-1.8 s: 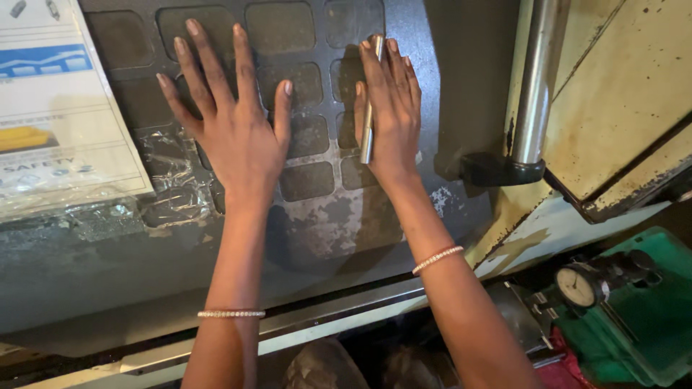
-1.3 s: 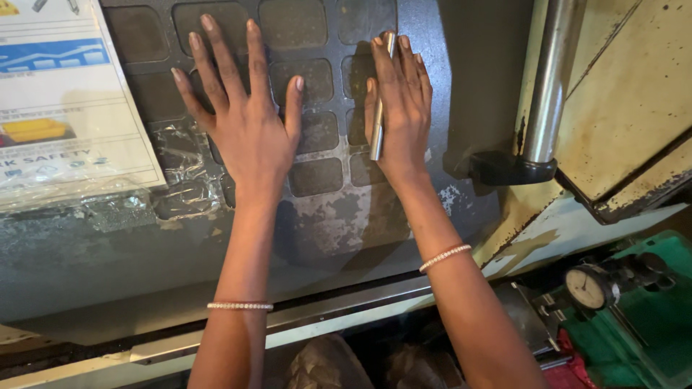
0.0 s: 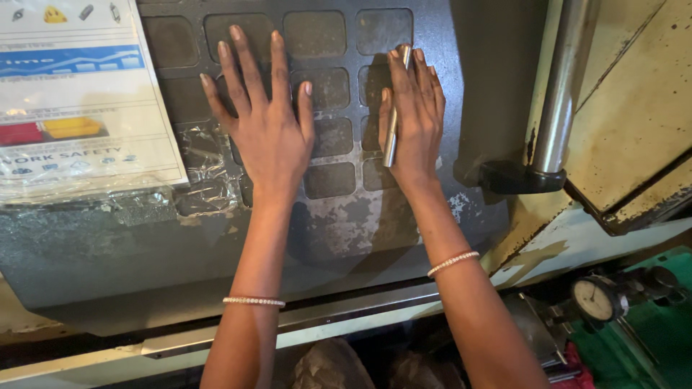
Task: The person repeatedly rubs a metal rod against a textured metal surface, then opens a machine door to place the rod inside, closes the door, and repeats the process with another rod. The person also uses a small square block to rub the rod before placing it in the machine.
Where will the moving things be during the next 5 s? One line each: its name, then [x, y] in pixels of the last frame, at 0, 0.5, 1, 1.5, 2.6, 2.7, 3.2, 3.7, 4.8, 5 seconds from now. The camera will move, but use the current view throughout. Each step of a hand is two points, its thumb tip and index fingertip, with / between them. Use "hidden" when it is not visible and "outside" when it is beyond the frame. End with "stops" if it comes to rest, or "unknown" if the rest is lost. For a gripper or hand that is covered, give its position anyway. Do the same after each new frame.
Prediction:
gray sliding machine door: [322, 89] [322, 89] [322, 89] [322, 89] [322, 89] [322, 89] [320, 96] [325, 93] outside outside
short steel rod: [396, 108] [395, 109] [400, 116] [396, 118] [407, 182] [419, 213] [502, 323] [554, 312] [416, 279] [399, 279]
left hand: [304, 82]/[276, 35] [304, 82]/[275, 34] [303, 82]/[273, 33] [302, 82]/[271, 35] [328, 101]/[309, 55] [353, 115]/[347, 72] [597, 131]/[563, 130] [576, 132]/[542, 121] [259, 113]/[252, 133] [223, 109]/[215, 131]
right hand: [388, 89]/[395, 54] [388, 90]/[394, 53] [391, 95]/[402, 60] [390, 96]/[395, 62] [398, 162]/[409, 132] [410, 192]/[424, 163] [505, 296]/[488, 296] [549, 279]/[528, 284] [415, 252]/[402, 262] [396, 255]/[384, 262]

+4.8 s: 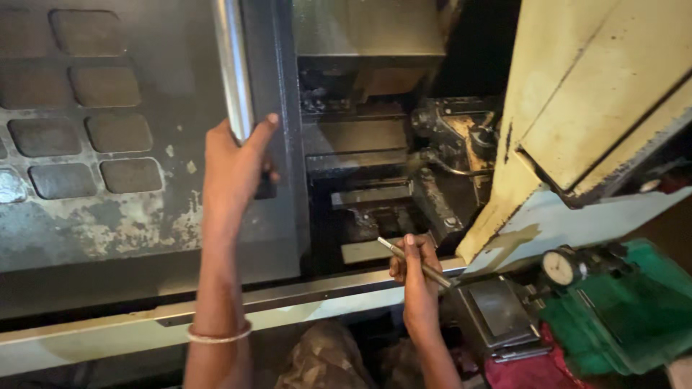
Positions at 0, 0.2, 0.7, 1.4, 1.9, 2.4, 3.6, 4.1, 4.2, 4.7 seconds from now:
gray sliding machine door: [32, 86] outside [36, 73] [145, 99] [226, 108] [240, 103] [242, 99] [240, 101] [239, 100] [229, 107]
short steel rod: [414, 263] [398, 263] [364, 274] [404, 264] [425, 275] [435, 276] [438, 267] [442, 272] [447, 270] [477, 281]
left hand: [273, 116]/[266, 135] [242, 114]/[234, 134] [269, 110]/[260, 130] [356, 126]/[336, 143] [427, 129]/[403, 137] [443, 131]/[419, 133] [441, 127]/[421, 127] [440, 131]/[421, 131] [439, 132]/[419, 131] [431, 147]/[409, 132]
right hand: [412, 238]/[401, 249] [395, 241]/[384, 249] [359, 253]/[348, 251] [403, 241]/[390, 241] [418, 250]/[405, 251] [431, 250]/[416, 250] [435, 243]/[424, 242] [436, 248]/[432, 245] [441, 249]/[437, 245] [464, 259]/[464, 253]

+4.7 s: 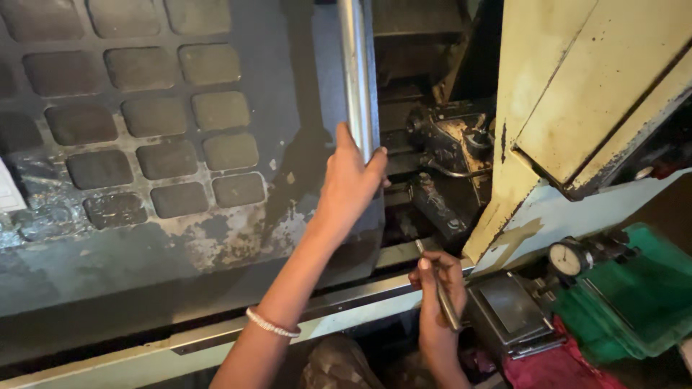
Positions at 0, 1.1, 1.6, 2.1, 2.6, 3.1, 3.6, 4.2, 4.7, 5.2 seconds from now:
gray sliding machine door: [155, 116] outside outside outside outside outside outside outside outside outside
short steel rod: [438, 285] [346, 267] [306, 180] [261, 136] [252, 127] [256, 124] [243, 124] [236, 121] stops
short steel rod: hidden [202, 124] [202, 124] [202, 124] [219, 114] [230, 108] [220, 97] [202, 77] [197, 73] [216, 85]
left hand: [380, 149]/[359, 135] [105, 163]/[104, 169] [88, 49]/[19, 11] [111, 43]/[59, 30] [113, 35]/[68, 24] [118, 35]/[67, 16] [127, 35]/[71, 9] [122, 31]/[64, 6] [116, 33]/[48, 2] [119, 35]/outside
right hand: [424, 263]/[426, 256] [354, 250]/[342, 253] [312, 164]/[295, 179] [252, 131]/[244, 142] [278, 119]/[262, 124] [268, 114]/[255, 123] [247, 120]/[238, 139] [250, 131]/[254, 132] stops

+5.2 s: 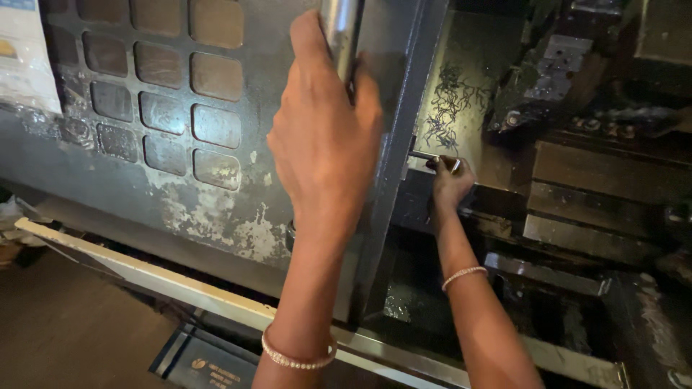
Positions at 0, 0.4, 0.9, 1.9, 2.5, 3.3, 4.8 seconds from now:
gray sliding machine door: [158, 65] [157, 75] [148, 93] [204, 127] [350, 145] [419, 155] [424, 153]
short steel rod: [455, 168] [448, 181] [435, 295] outside outside hidden hidden
left hand: [358, 61]/[309, 19] [375, 69]/[335, 38] [365, 189]/[352, 160] [399, 194]/[380, 194] [661, 271]/[614, 246] outside outside
right hand: [437, 161]/[441, 159] [429, 169]/[433, 170] [425, 223]/[428, 237] [480, 289]/[472, 297] outside unknown

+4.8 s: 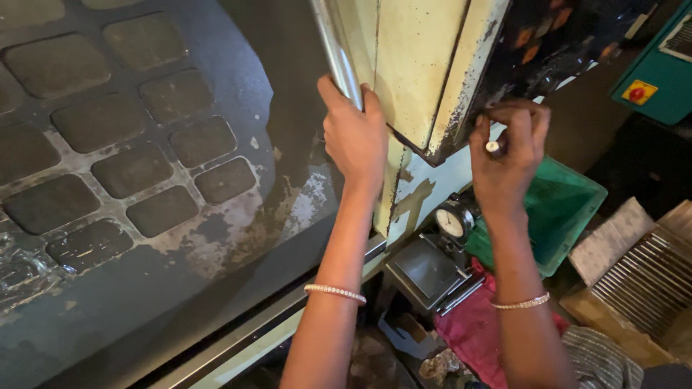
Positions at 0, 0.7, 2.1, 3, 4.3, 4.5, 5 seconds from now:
gray sliding machine door: [99, 121] [114, 119] [103, 114] [111, 122] stops
short steel rod: [494, 148] [488, 146] [491, 146] [422, 242] [440, 248] [440, 244] [440, 242]
left hand: [363, 88]/[337, 81] [362, 90]/[329, 77] [367, 96]/[337, 81] [376, 110]/[334, 89] [384, 116]/[337, 92] stops
right hand: [484, 120]/[490, 120] [479, 123]/[492, 118] [480, 121]/[494, 116] [410, 249]/[406, 242] [429, 262]/[432, 258] [429, 257]/[434, 257] [431, 253]/[436, 253]

